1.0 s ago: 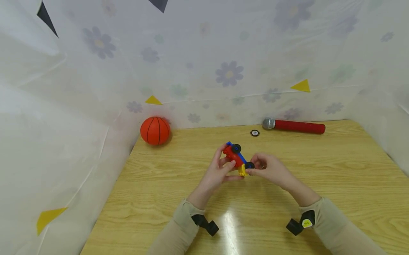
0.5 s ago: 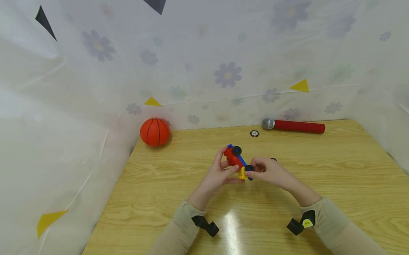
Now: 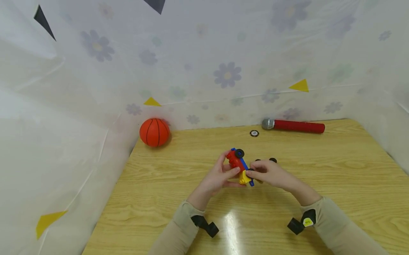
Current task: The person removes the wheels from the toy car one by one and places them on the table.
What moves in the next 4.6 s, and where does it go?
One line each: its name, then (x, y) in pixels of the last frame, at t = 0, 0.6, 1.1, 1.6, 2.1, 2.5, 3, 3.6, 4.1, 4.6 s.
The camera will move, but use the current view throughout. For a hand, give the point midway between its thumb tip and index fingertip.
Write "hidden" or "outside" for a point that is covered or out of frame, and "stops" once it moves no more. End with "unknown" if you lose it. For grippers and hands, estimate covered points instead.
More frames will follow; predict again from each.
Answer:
red, yellow and blue toy block car: (240, 166) (241, 169) (241, 169) (236, 164) (234, 164) (234, 163) (232, 163) stops
small black toy wheel: (251, 173) (252, 175) (252, 175) (258, 163) (267, 156) (275, 153) (283, 154) (291, 154) stops
small black toy wheel: (239, 154) (240, 155) (240, 156) (235, 153) (233, 152) (233, 152) (230, 151) stops
left hand: (239, 158) (241, 161) (241, 162) (235, 158) (233, 158) (233, 157) (231, 157) stops
right hand: (252, 177) (249, 176) (252, 176) (259, 166) (269, 158) (278, 156) (287, 155) (291, 156) stops

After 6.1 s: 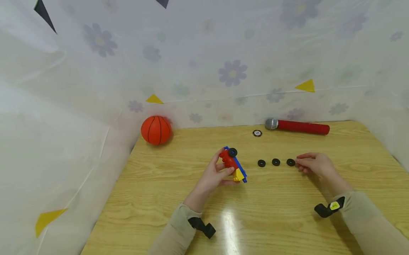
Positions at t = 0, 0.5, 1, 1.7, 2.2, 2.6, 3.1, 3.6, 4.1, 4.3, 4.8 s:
red, yellow and blue toy block car: (233, 164) (234, 164) (235, 165) (240, 167) (242, 170) (243, 172) (245, 174) (247, 176) stops
small black toy wheel: (233, 152) (234, 152) (235, 153) (242, 155) (245, 159) (247, 161) (249, 162) (251, 164) (252, 164) stops
left hand: (231, 157) (231, 157) (233, 157) (239, 159) (241, 162) (243, 164) (246, 165) (247, 167) stops
right hand: (297, 158) (295, 153) (286, 151) (274, 153) (263, 160) (257, 163) (253, 164) (254, 168) (254, 170) stops

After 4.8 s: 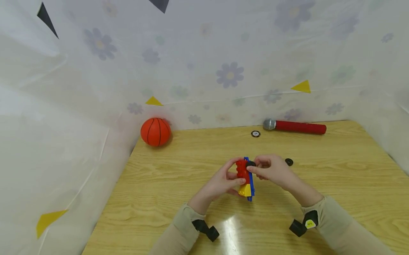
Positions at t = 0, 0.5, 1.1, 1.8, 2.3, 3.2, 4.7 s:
red, yellow and blue toy block car: (245, 178) (245, 178) (245, 178) (239, 175) (238, 174) (235, 174) (233, 173)
small black toy wheel: (251, 166) (251, 166) (251, 167) (265, 155) (278, 152) (292, 151) (301, 160)
left hand: (247, 169) (247, 169) (247, 169) (241, 166) (239, 166) (237, 165) (234, 165)
right hand: (253, 171) (252, 170) (252, 171) (266, 160) (280, 156) (296, 152) (306, 162)

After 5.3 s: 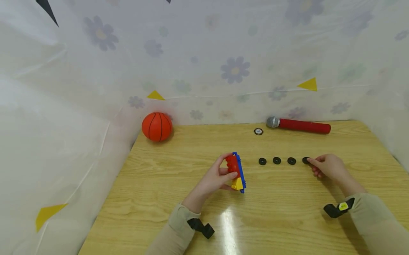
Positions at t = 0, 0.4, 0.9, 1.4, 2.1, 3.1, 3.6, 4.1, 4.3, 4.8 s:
red, yellow and blue toy block car: (235, 172) (235, 171) (236, 171) (235, 170) (241, 170) (247, 174) (247, 175) (249, 174) (250, 173) (252, 175)
left hand: (237, 163) (237, 162) (236, 162) (236, 166) (241, 167) (248, 173) (248, 175) (244, 171) stops
right hand: (311, 165) (311, 161) (299, 148) (286, 147) (268, 153) (255, 165) (256, 167) (260, 169) (263, 170) (267, 174)

